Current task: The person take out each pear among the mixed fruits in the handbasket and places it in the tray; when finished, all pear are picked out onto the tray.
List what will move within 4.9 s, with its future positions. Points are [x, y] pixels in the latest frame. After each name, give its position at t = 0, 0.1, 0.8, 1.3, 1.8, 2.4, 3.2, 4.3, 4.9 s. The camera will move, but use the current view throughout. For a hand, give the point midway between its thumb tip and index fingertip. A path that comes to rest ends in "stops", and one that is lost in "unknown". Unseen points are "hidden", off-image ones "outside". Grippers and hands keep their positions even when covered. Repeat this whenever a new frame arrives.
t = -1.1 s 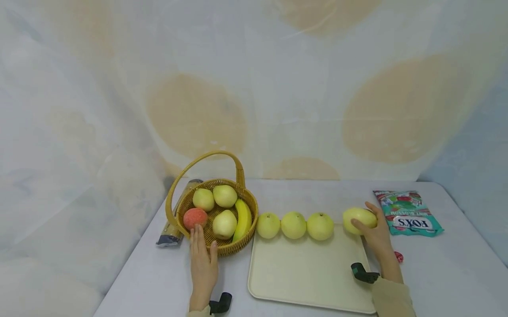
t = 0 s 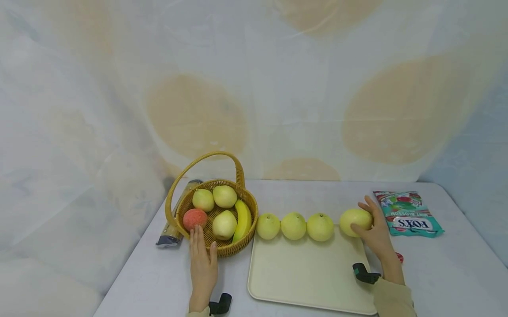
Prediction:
right hand: [359, 209] [357, 210] [343, 218] [341, 207] [306, 201] [259, 208] [234, 207] [220, 209] [215, 219]

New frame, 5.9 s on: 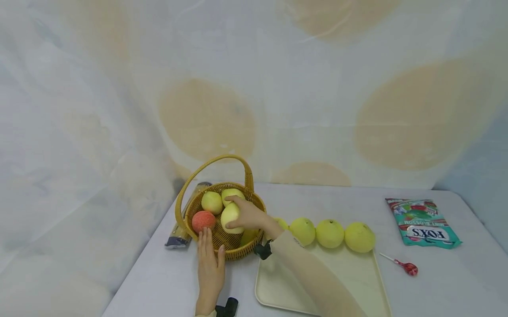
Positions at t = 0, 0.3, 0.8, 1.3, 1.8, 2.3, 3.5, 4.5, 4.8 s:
yellow-green pear: [233, 217] [240, 213] [255, 212] [269, 212] [278, 220] [280, 232] [276, 251] [273, 259] [273, 260]
right hand: [226, 211] [234, 206] [250, 204] [264, 205] [275, 213] [277, 224] [270, 249] [266, 257] [268, 248]

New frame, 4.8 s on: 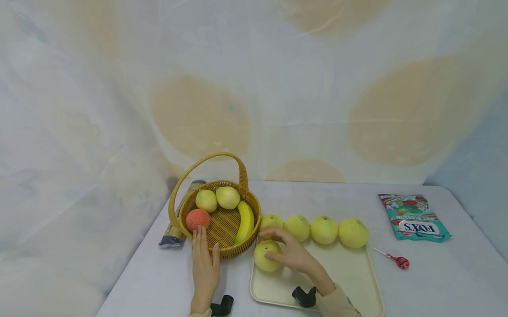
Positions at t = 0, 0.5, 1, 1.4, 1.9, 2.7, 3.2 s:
right hand: [263, 245] [256, 218] [242, 201] [237, 197] [234, 193] [231, 191] [229, 190]

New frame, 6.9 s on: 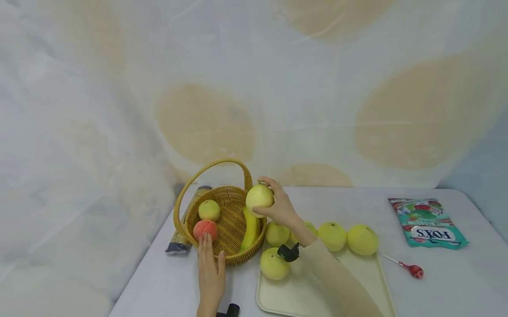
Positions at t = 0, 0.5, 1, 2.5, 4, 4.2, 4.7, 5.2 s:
yellow-green pear: [260, 200] [278, 207] [284, 213] [298, 251] [301, 263] stops
right hand: [257, 195] [274, 200] [282, 206] [296, 244] [297, 259] [299, 257] [297, 249] [296, 239]

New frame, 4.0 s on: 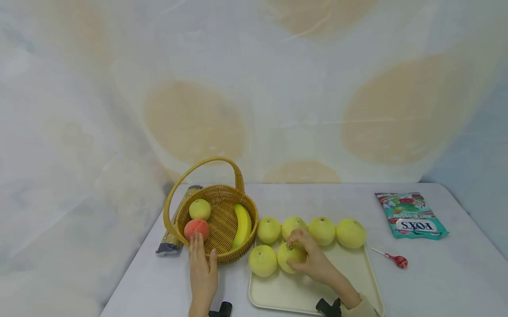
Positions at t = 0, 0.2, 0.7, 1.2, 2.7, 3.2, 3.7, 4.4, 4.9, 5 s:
right hand: [288, 255] [290, 252] [288, 245] [287, 235] [237, 194] [227, 193] [222, 192] [215, 192] [210, 195] [209, 196]

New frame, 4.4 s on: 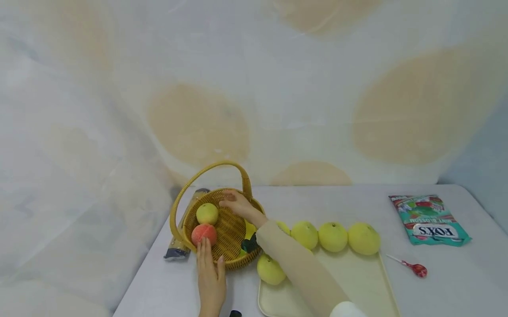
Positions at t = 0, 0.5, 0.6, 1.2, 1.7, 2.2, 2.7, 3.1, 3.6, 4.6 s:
small yellow-green pear: [207, 214] [207, 214] [207, 214] [207, 214] [207, 215] [208, 215] [210, 209] [217, 206] [224, 207] [266, 209]
right hand: [222, 197] [218, 200] [216, 201] [214, 201] [209, 206] [205, 212] [207, 205] [213, 201] [222, 201] [263, 200]

